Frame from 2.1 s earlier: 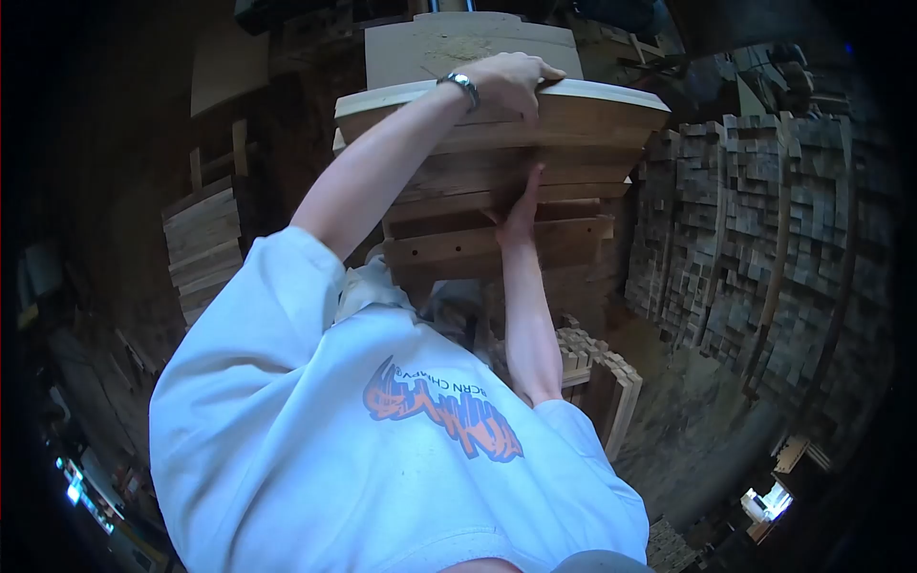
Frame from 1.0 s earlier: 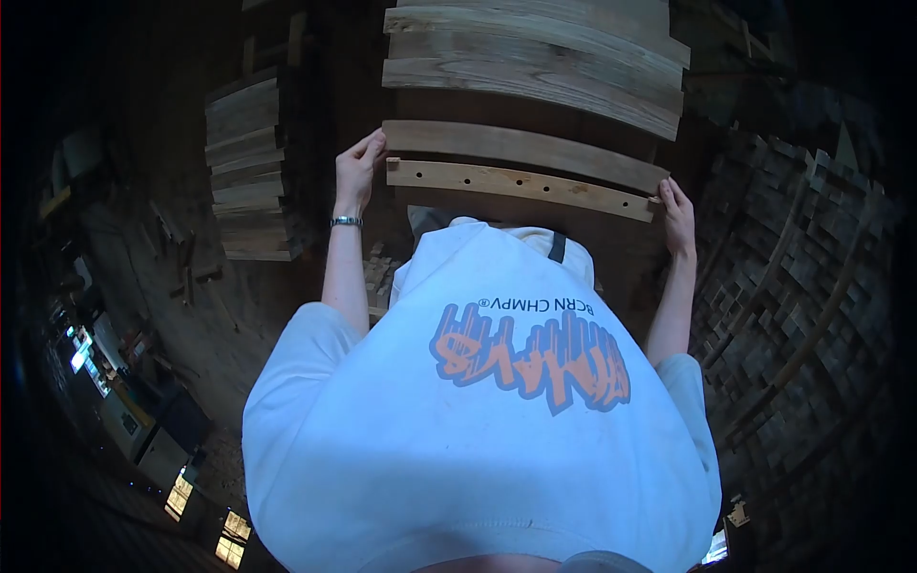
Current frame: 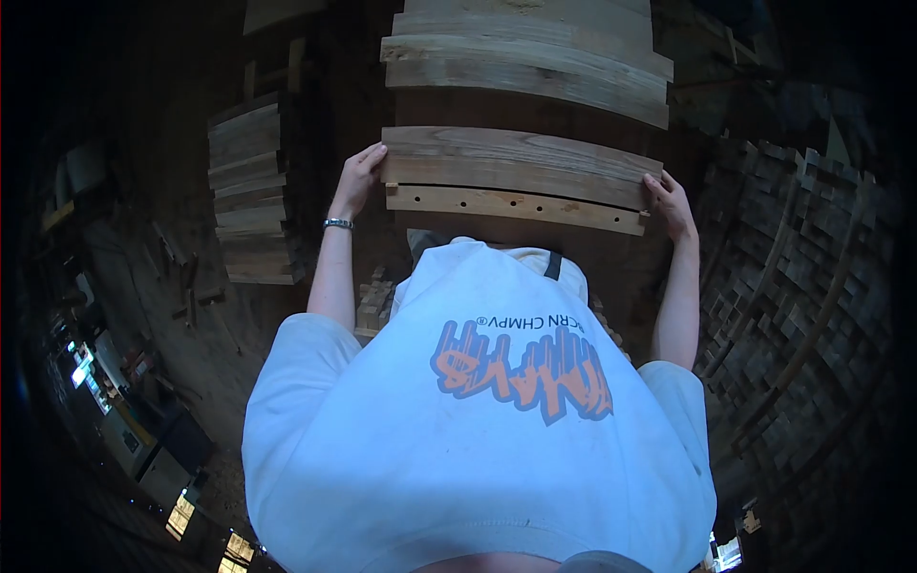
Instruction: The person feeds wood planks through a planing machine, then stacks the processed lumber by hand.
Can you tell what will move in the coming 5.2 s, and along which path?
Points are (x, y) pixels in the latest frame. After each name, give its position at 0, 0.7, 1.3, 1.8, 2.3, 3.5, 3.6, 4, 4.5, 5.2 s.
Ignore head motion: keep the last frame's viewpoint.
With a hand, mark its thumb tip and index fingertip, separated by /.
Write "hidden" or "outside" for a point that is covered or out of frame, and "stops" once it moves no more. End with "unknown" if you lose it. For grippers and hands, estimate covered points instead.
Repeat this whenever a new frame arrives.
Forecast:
bundle of wood planks: (523, 115) (524, 111) (522, 117) (522, 111) (526, 113) (526, 114) (525, 115) (524, 117) (535, 32) outside
sliding saw table with wooden fence: (521, 86) (521, 86) (521, 86) (521, 86) (521, 86) (521, 86) (521, 86) (530, 76) (536, 9) outside
left hand: (378, 142)/(390, 140) (383, 100)/(387, 96) (387, 124)/(389, 123) (379, 108)/(388, 108) (386, 84)/(388, 87) (385, 73)/(388, 73) (386, 72)/(390, 70) (460, 78)/(456, 50) (550, 0)/outside outside
right hand: (649, 170)/(643, 166) (652, 140)/(655, 128) (654, 137)/(652, 140) (651, 136)/(647, 142) (656, 111)/(651, 113) (662, 101)/(653, 99) (660, 102)/(651, 100) (504, 181)/(536, 150) (516, 77)/(541, 54) outside

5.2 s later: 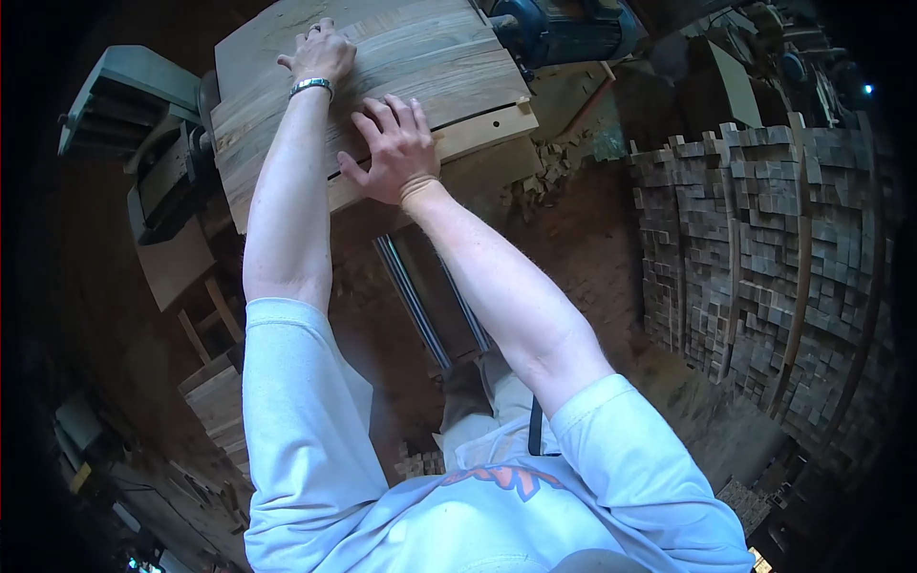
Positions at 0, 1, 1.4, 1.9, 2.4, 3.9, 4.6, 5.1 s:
bundle of wood planks: (367, 100) (347, 36) (345, 85) (430, 300) (459, 358) (208, 539) (145, 394) (191, 353)
sliding saw table with wooden fence: (364, 89) (341, 34) (343, 74) (415, 224) (431, 234) stops
left hand: (338, 37)/(326, 26) outside (338, 26)/(322, 15) (439, 239)/(419, 207) (481, 355)/(465, 309) outside/(209, 561) (155, 415)/(162, 402) (188, 355)/(203, 356)
right hand: (344, 156)/(360, 114) (306, 74)/(333, 23) (328, 143)/(355, 80) (439, 364)/(459, 317) (554, 261)/(589, 241) (215, 512)/(209, 495) unknown

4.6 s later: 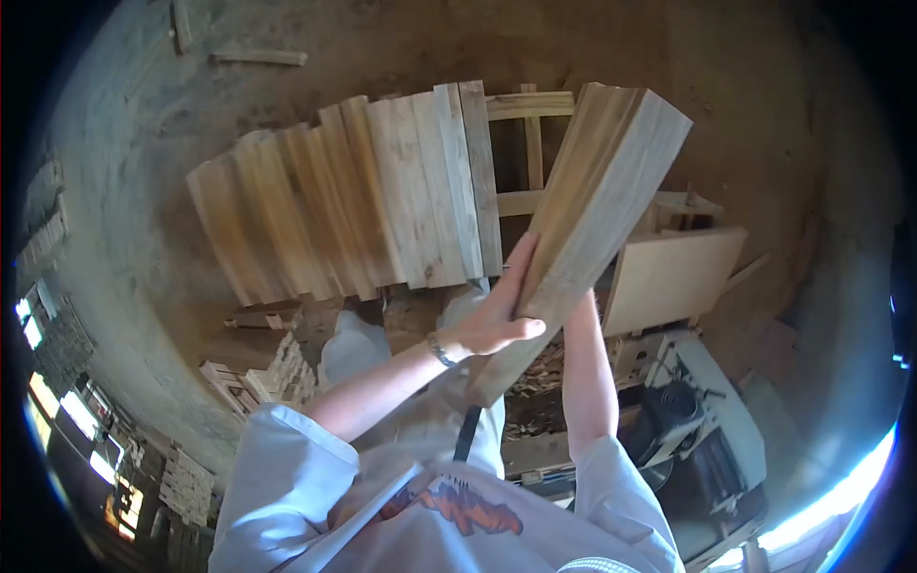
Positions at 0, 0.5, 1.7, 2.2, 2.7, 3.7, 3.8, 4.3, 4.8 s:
bundle of wood planks: (585, 222) (526, 154) hidden hidden hidden hidden hidden hidden hidden
bundle of wood planks: hidden hidden hidden (321, 481) (321, 481) (314, 482) (315, 486) (320, 524) (377, 558)
left hand: (541, 333)/(529, 239) (538, 199)/(510, 182) (310, 420)/(313, 408) (301, 487)/(301, 479) (314, 525)/(314, 523) (321, 508)/(320, 512) (321, 513)/(321, 517) (334, 561)/(337, 566) outside

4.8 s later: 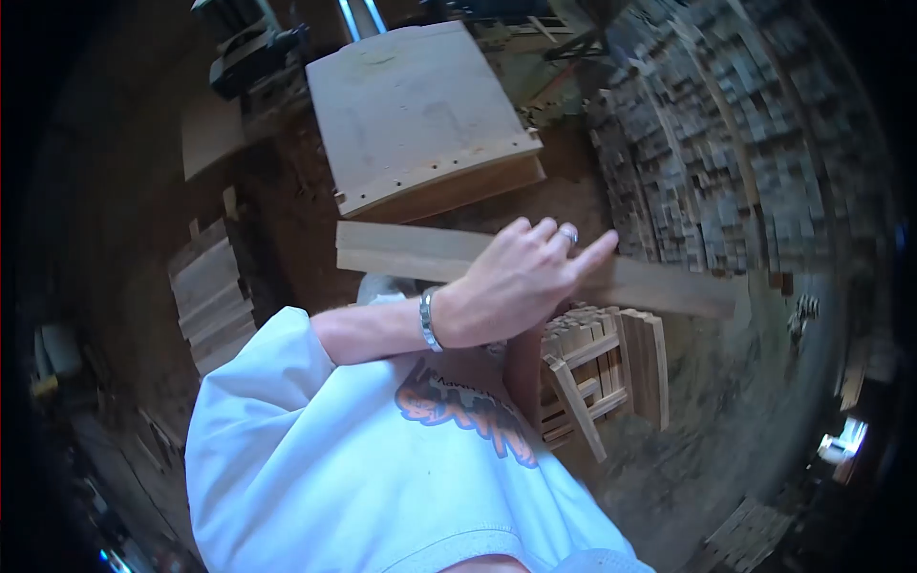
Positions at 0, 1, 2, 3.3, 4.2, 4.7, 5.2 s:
bundle of wood planks: (530, 269) (411, 127) (412, 134) stops
left hand: (563, 275)/(607, 235) (419, 77)/(405, 69) (327, 206)/(334, 205) (313, 175)/(323, 180) (318, 165)/(322, 168) stops
right hand: (587, 263)/(557, 221) (428, 128)/(428, 146) (542, 137)/(535, 136) (517, 101)/(516, 121) (512, 102)/(510, 105) stops

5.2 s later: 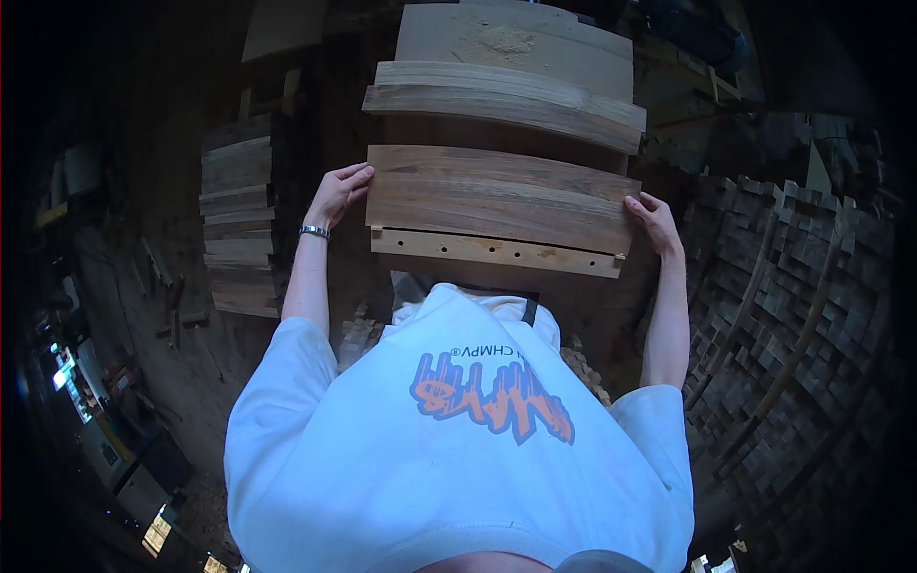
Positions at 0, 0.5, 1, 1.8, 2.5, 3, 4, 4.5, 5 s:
bundle of wood planks: (503, 158) (503, 156) (506, 153) (507, 153) (504, 149) (506, 161) (506, 164) (504, 161) (493, 174)
left hand: (369, 170)/(372, 164) (364, 131)/(377, 137) (374, 119)/(375, 115) (372, 118)/(385, 125) (369, 105)/(383, 112) (376, 106)/(379, 106) (372, 129)/(380, 128) (366, 199)/(374, 191) (482, 181)/(478, 152)
right hand: (627, 199)/(623, 194) (636, 162)/(628, 168) (637, 153)/(634, 153) (639, 168)/(630, 164) (636, 145)/(627, 153) (637, 139)/(633, 137) (636, 148)/(629, 149) (631, 201)/(628, 201) (471, 225)/(500, 196)

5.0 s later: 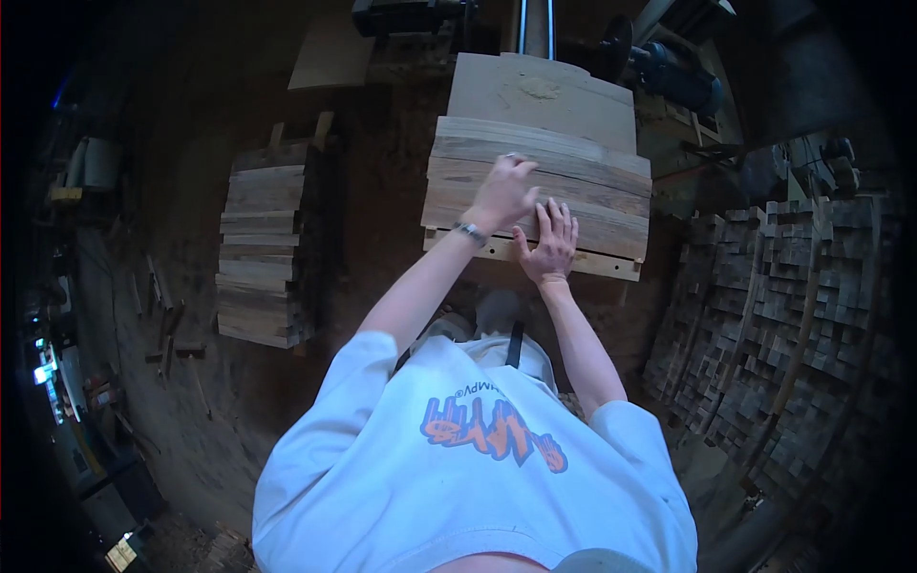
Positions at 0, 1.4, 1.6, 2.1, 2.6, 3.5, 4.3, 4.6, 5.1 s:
bundle of wood planks: (539, 183) (540, 19) (539, 14) (539, 3) (543, 19) (539, 180) (548, 170) (522, 178) (383, 314)
sliding saw table with wooden fence: (539, 158) (541, 18) (540, 12) (539, 5) (541, 18) (540, 149) stops
left hand: (531, 187)/(528, 165) outside outside outside outside (557, 163)/(561, 133) (534, 179)/(573, 124) (533, 160)/(540, 144) (329, 398)/(336, 315)
right hand: (518, 229)/(542, 204) (536, 35)/(548, 24) (535, 27)/(547, 15) (535, 13)/outside (528, 35)/(552, 19) (614, 171)/(646, 176) (546, 222)/(564, 191) (557, 236)/(563, 188) (527, 231)/(517, 181)

